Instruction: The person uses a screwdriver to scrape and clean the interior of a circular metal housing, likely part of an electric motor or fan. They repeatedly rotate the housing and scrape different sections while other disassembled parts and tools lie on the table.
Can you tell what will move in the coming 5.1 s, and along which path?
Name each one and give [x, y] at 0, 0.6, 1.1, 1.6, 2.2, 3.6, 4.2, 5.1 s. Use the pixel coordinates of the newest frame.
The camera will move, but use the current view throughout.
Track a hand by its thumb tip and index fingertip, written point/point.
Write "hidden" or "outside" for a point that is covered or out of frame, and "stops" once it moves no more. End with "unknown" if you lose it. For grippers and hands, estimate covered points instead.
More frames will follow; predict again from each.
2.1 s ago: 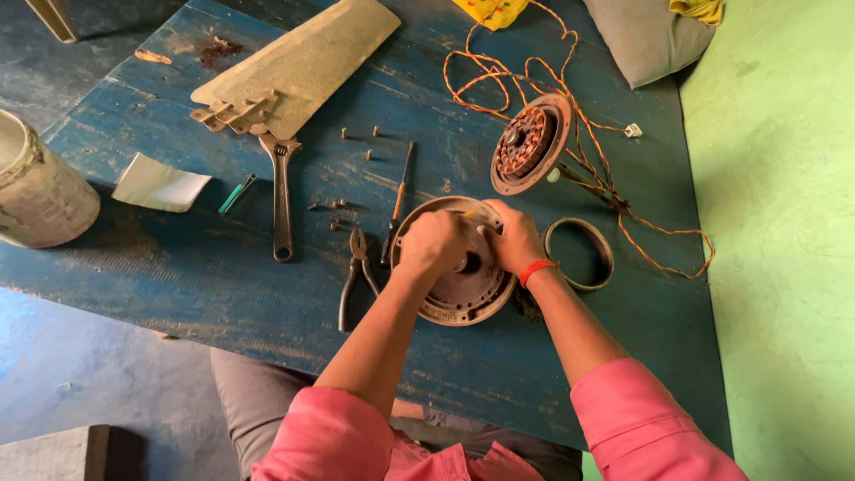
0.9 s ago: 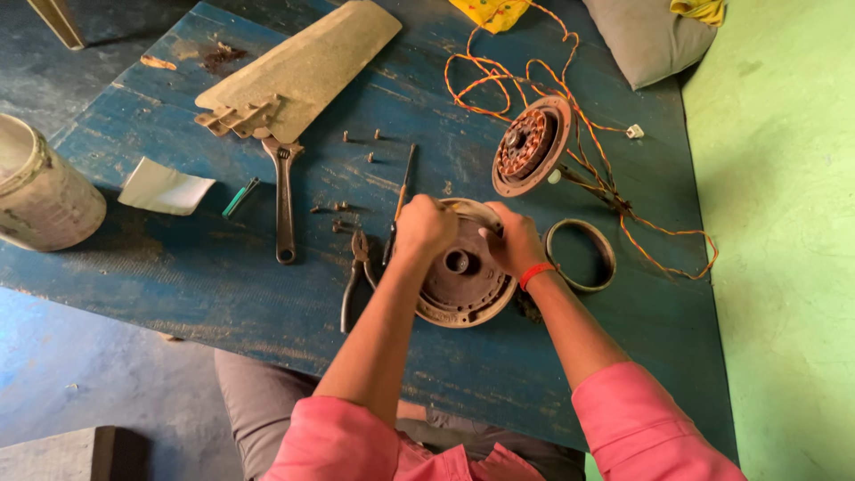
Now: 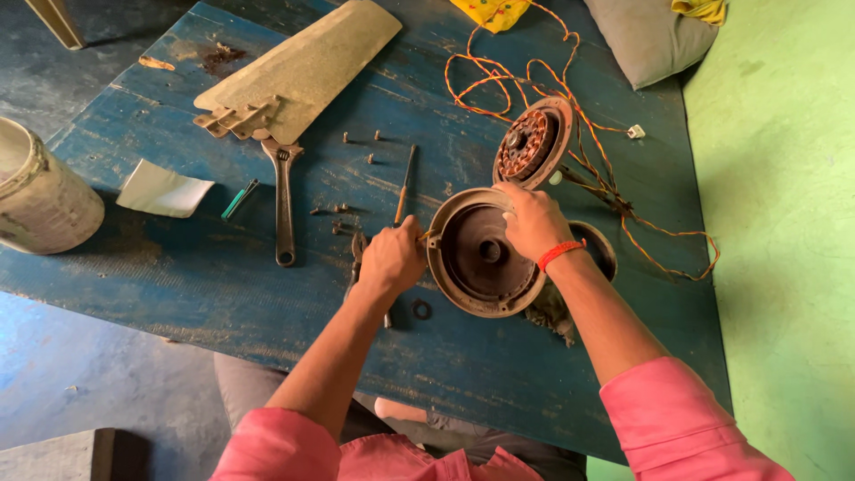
small yellow-green screwdriver: [422, 238] hidden hidden [430, 198] hidden hidden hidden hidden
left hand: [426, 237]/[415, 233] [414, 201]/[418, 201] [412, 208]/[414, 200] [430, 200]/[426, 194] [418, 214]/[421, 205] [425, 206]/[421, 203] [417, 220]/[414, 217] [423, 201]/[419, 203]
right hand: [506, 216]/[497, 185] [486, 215]/[482, 189] stops

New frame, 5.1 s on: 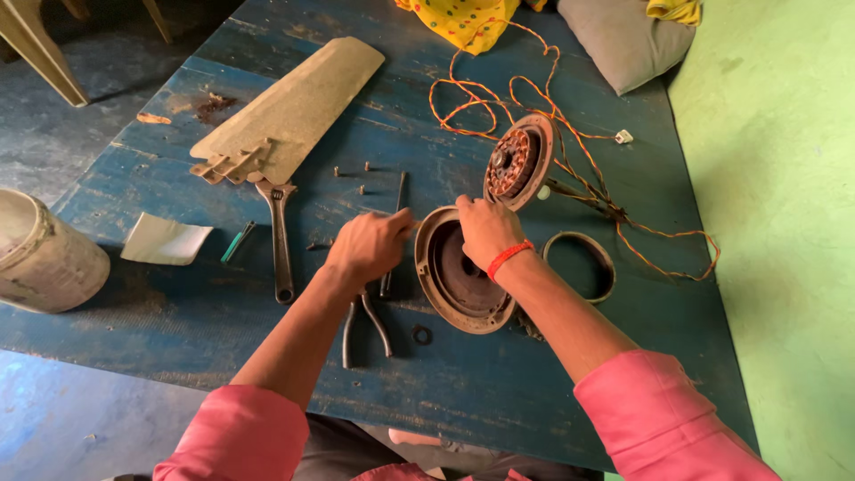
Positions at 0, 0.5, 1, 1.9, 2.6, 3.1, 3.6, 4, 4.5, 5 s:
left hand: [409, 226]/[405, 228] [412, 224]/[408, 223] [416, 217]/[414, 217] [418, 219]/[419, 215] [416, 231]/[414, 229] [413, 229]/[413, 225] [406, 240]/[407, 239] [418, 231]/[419, 230] [410, 236]/[411, 229] [406, 237]/[403, 230]

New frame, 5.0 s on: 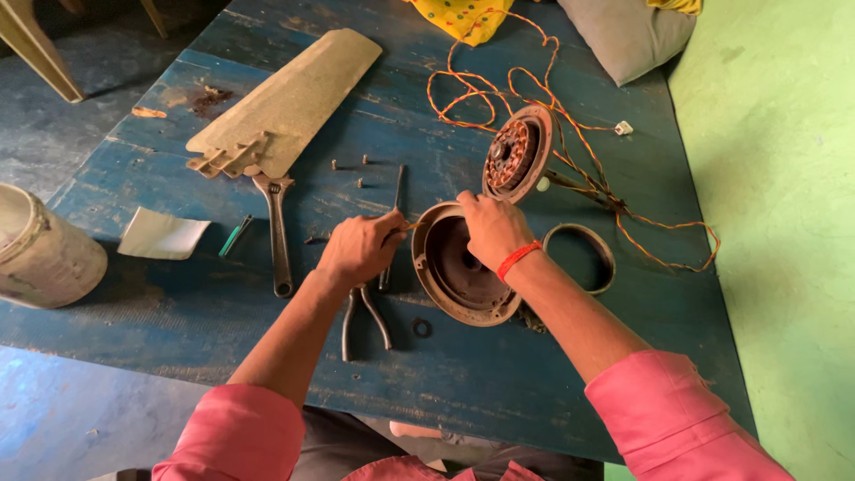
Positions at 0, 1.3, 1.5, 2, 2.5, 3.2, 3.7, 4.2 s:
round metal motor housing: [466, 263] [464, 270] [467, 274] [469, 258] [458, 255] [449, 249] [458, 251] [452, 267]
small yellow-green screwdriver: [399, 230] [339, 266] stops
left hand: [404, 231]/[401, 225] [442, 208]/[451, 237] [442, 192]/[455, 225] [426, 202]/[435, 222] [416, 201]/[431, 219] [396, 215]/[408, 232] [417, 220]/[416, 236] [428, 239]/[419, 240]
right hand: [480, 229]/[469, 205] [467, 226]/[460, 208] [459, 224]/[455, 212] [529, 196]/[493, 201] [509, 246]/[488, 242] [490, 241]/[502, 221] [500, 239]/[509, 231] [494, 253]/[485, 257]

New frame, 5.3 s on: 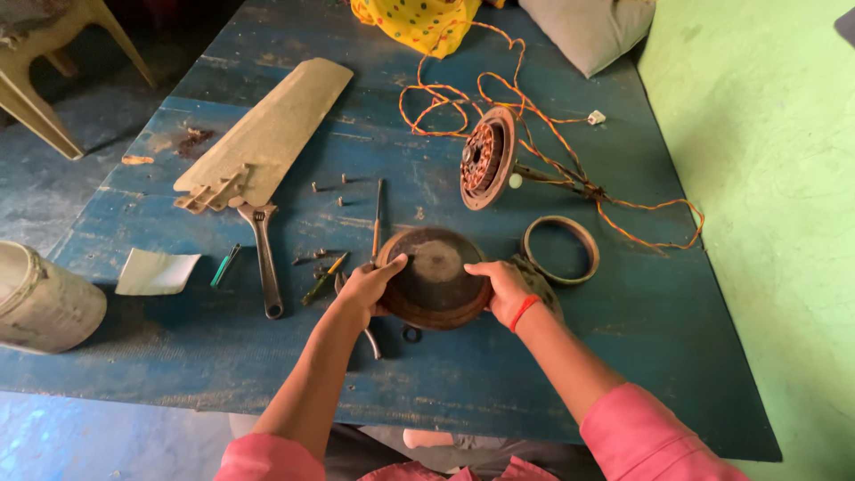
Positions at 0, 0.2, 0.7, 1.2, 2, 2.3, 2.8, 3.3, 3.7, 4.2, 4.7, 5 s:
round metal motor housing: [433, 277] [431, 277] [445, 241] [452, 234] [464, 229] [474, 249] [474, 250] [466, 258] [475, 281] [466, 258] [473, 258] [474, 256]
left hand: [402, 255]/[393, 268] [399, 253]/[396, 261] [391, 220]/[396, 231] [409, 196]/[409, 212] [386, 289]/[390, 290] [411, 293]/[410, 292] [432, 282]/[418, 271] [426, 288]/[408, 270] [423, 293]/[410, 274] [438, 280]/[421, 261] [316, 284]/[309, 269] [310, 295]/[302, 274]
right hand: [470, 264]/[463, 264] [469, 265]/[466, 264] [487, 229]/[484, 242] [455, 220]/[453, 196] [477, 199]/[483, 192] [509, 205]/[521, 222] [521, 217]/[526, 239] [514, 235]/[515, 249] [489, 234]/[500, 236] [485, 232]/[487, 211] [480, 231]/[493, 211] [478, 213]/[470, 191]

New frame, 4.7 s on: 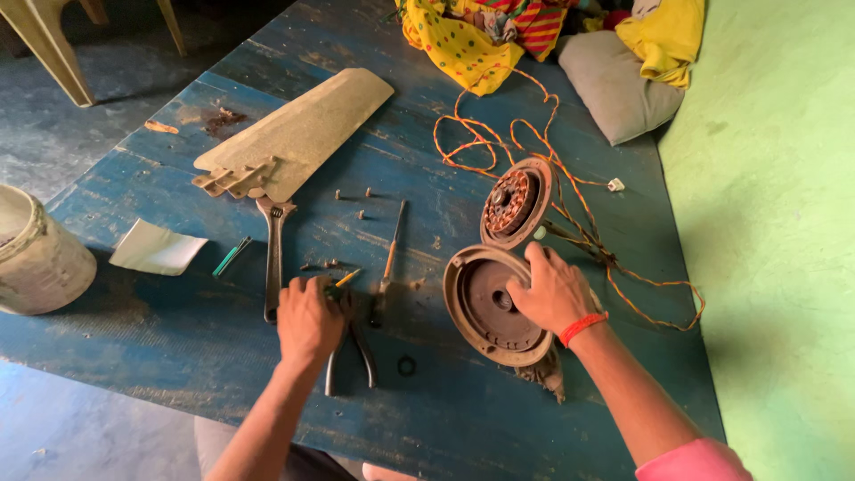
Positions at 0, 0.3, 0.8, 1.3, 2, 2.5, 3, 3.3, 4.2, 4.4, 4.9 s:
small yellow-green screwdriver: [338, 286] [333, 291] [439, 271] [447, 265] [458, 256] [449, 262] hidden hidden hidden hidden [435, 254]
left hand: [330, 294]/[326, 278] [319, 304]/[316, 281] [435, 284]/[435, 266] [449, 277]/[448, 262] [448, 285]/[450, 256] [450, 266]/[454, 265] [454, 278]/[454, 259] [450, 269]/[449, 260] [428, 260]/[441, 251] [429, 259]/[444, 249] [436, 256]/[441, 254]
right hand: [513, 278]/[530, 261] [517, 261]/[511, 236] [515, 264]/[506, 229] [517, 279]/[494, 232] [515, 281]/[494, 231] [515, 280]/[494, 232] [511, 276]/[489, 232] [518, 275]/[491, 233] [527, 269]/[499, 229] [526, 270]/[499, 231] [516, 267]/[484, 229]

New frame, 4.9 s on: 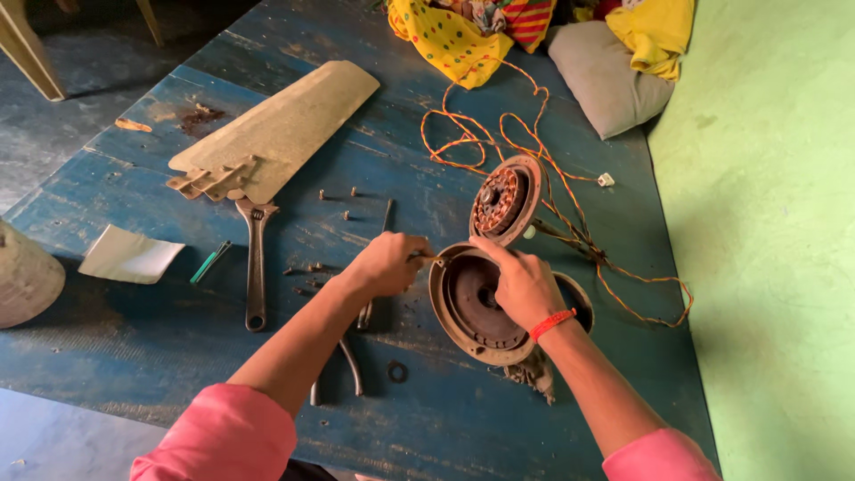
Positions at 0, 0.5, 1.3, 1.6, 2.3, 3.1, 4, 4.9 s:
left hand: [424, 261]/[429, 258] [433, 267]/[438, 273] [443, 275]/[431, 267] [431, 269]/[434, 265] [429, 288]/[433, 262] [444, 292]/[443, 263] [443, 270]/[442, 260] [434, 265]/[442, 251]
right hand: [506, 272]/[473, 234] [508, 273]/[479, 234] [509, 273]/[477, 234] [508, 275]/[479, 237] [508, 270]/[477, 233] [508, 270]/[477, 233] [506, 269]/[475, 234] [512, 276]/[498, 236]

